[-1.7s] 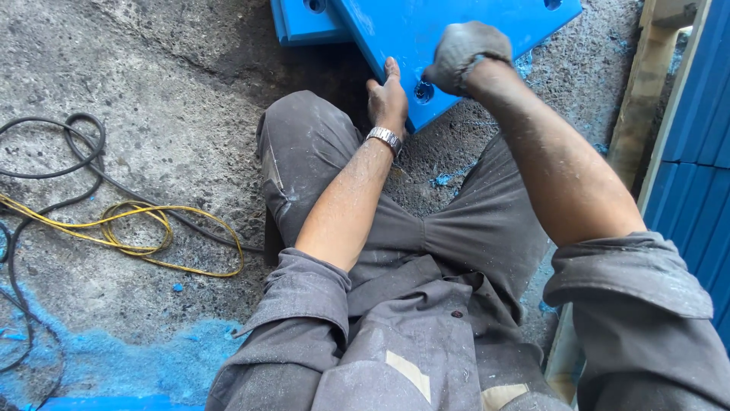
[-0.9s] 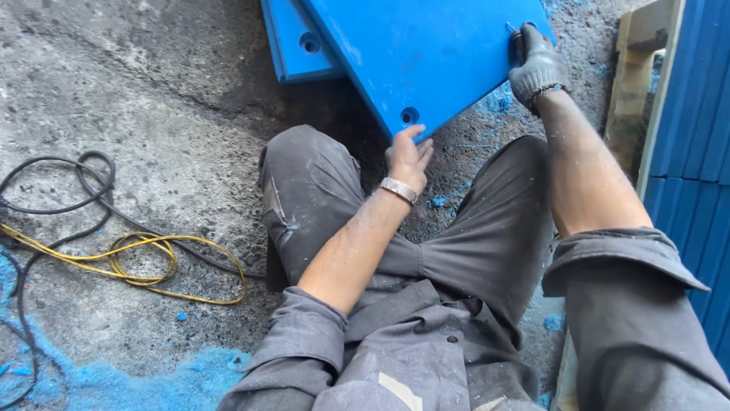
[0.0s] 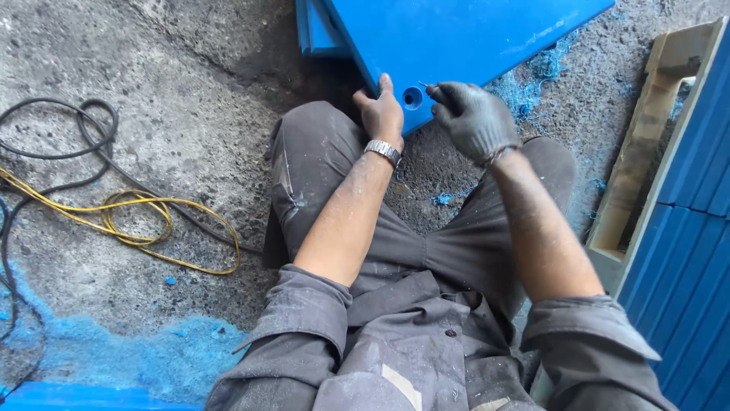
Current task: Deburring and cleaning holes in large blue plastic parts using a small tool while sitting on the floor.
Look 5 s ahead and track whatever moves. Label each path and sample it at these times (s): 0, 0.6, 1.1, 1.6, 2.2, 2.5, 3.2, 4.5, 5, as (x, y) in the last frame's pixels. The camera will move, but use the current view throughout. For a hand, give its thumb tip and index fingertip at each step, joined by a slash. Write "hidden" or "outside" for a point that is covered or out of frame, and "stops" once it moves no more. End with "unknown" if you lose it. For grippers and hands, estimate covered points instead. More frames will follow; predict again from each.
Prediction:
small hooked deburring tool: (435, 92) (433, 82) (446, 91) (460, 99) (507, 76) (497, 108) (468, 200) (641, 358) outside
blue plastic plate with four holes: (451, 29) (447, 38) (452, 36) (450, 37) (450, 28) (468, 19) (472, 80) (561, 235) outside
left hand: (378, 75)/(368, 90) (388, 73)/(376, 85) (392, 72)/(375, 89) (389, 72)/(379, 84) (433, 120)/(432, 134) (408, 108)/(391, 119) (353, 144)/(355, 145) (365, 193)/(362, 162) (629, 354)/(604, 323)
right hand: (431, 108)/(438, 88) (440, 82)/(451, 76) (416, 104)/(430, 104) (452, 99)/(474, 102) (498, 88)/(514, 85) (448, 123)/(437, 132) (465, 208)/(456, 218) (651, 341)/(623, 343) outside

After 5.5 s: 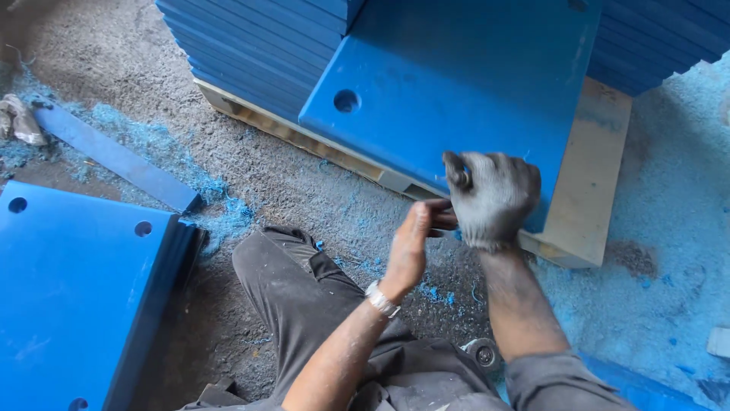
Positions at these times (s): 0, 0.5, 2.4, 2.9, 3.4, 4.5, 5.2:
small hooked deburring tool: (460, 176) (503, 66) hidden hidden hidden (200, 237) (235, 298)
blue plastic plate with four holes: (468, 86) (420, 56) (243, 119) (243, 119) (243, 119) hidden hidden
blue plastic plate with four holes: (63, 297) (63, 297) (63, 297) (63, 297) (63, 297) (144, 325) (153, 359)
left hand: (421, 207)/(446, 204) (245, 287)/(269, 276) (240, 306)/(256, 304) (235, 307)/(250, 304) (237, 302)/(251, 298) (233, 311)/(249, 306) (220, 330)/(236, 339)
right hand: (441, 157)/(461, 162) (506, 60)/(512, 81) unknown

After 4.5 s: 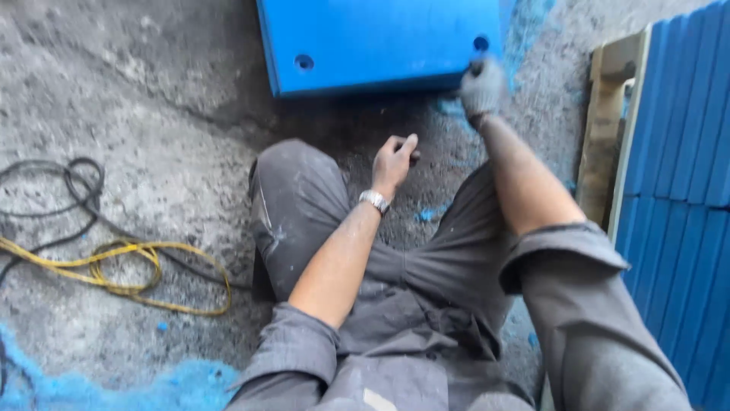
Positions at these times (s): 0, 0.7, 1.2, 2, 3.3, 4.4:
small hooked deburring tool: (476, 66) (432, 136) (430, 119) hidden hidden (394, 109)
blue plastic plate with four holes: (382, 29) (378, 66) (374, 73) (374, 74) (373, 47) (374, 59)
left hand: (412, 134)/(411, 146) (376, 115)/(354, 127) (395, 116)/(384, 120) (393, 113)/(382, 121) (344, 53)/(337, 27) (351, 99)/(321, 98)
right hand: (466, 74)/(470, 63) (430, 146)/(432, 127) (438, 128)/(441, 121) (430, 133)/(446, 135) (346, 119)/(346, 95) (395, 123)/(398, 101)

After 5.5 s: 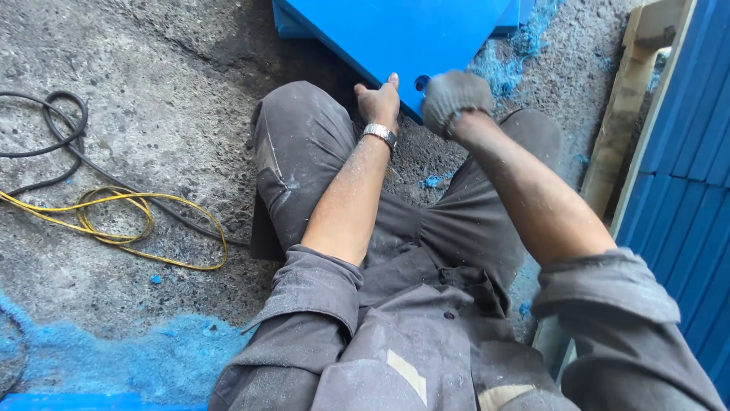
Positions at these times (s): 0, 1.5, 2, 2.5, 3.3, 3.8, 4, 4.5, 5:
small hooked deburring tool: hidden (451, 2) (457, 55) (431, 107) (430, 76) (442, 99) (441, 100) (440, 101) (405, 84)
blue plastic plate with four holes: (399, 29) (377, 1) (364, 6) (422, 40) (433, 24) (434, 33) (437, 33) (432, 35) (434, 27)
left hand: (394, 77)/(366, 85) (418, 110)/(420, 114) (357, 76)/(344, 76) (377, 78)/(352, 100) (407, 75)/(389, 87) (401, 72)/(390, 82) (405, 76)/(385, 88) (398, 71)/(383, 83) (351, 33)/(352, 33)
right hand: (425, 98)/(441, 110) (441, 22)/outside (462, 78)/(465, 35) (429, 117)/(435, 100) (442, 70)/(441, 67) (437, 102)/(448, 107) (426, 97)/(443, 101) (438, 105)/(454, 117) (396, 103)/(416, 73)

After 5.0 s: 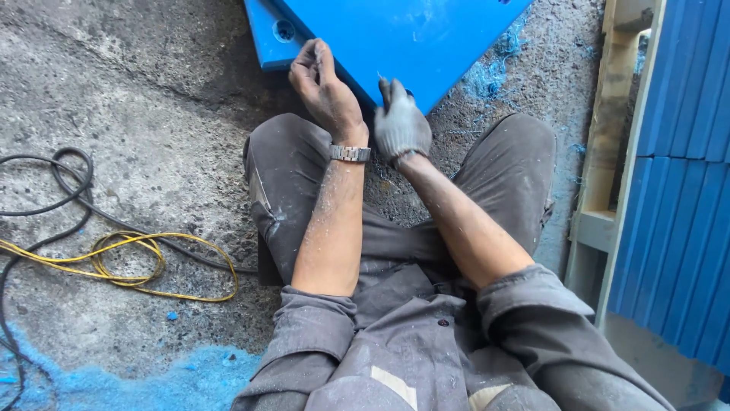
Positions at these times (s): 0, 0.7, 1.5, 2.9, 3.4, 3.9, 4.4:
small hooked deburring tool: (383, 89) (471, 26) (441, 111) hidden (439, 92) (411, 95) (433, 99)
blue plastic plate with four holes: (405, 29) (396, 8) (370, 50) stops
left hand: (319, 49)/(322, 48) (394, 73)/(397, 79) (367, 78)/(338, 105) (371, 75)/(340, 100) (356, 74)/(348, 100) (359, 76)/(350, 102) (360, 79)/(353, 103)
right hand: (377, 110)/(393, 77) (475, 51)/(475, 14) (440, 122)/(446, 108) (418, 92)/(435, 97) (433, 91)/(444, 105) (417, 92)/(432, 89) (431, 98)/(451, 98)

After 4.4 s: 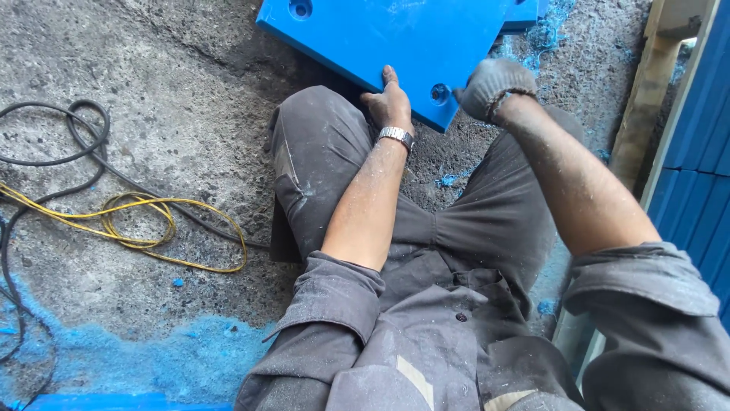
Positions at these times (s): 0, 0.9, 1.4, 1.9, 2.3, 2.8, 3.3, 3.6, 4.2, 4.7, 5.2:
small hooked deburring tool: (457, 94) (460, 86) (485, 77) (546, 94) (466, 68) (488, 77) (676, 305) outside outside outside (729, 290)
blue plastic plate with four holes: (394, 34) (394, 34) (400, 27) (385, 35) (310, 118) (332, 117) (560, 172) outside outside outside hidden
left hand: (386, 66)/(375, 91) (389, 63)/(383, 88) (431, 76)/(415, 89) (363, 149)/(347, 147) (284, 262)/(271, 260) (228, 133)/(217, 139) unknown
right hand: (455, 92)/(476, 95) (460, 89)/(478, 92) (488, 78)/(477, 98) (536, 83)/(540, 81) (451, 75)/(459, 77) (484, 84)/(483, 98) (681, 292)/(660, 288) outside outside outside (729, 273)/(726, 269)

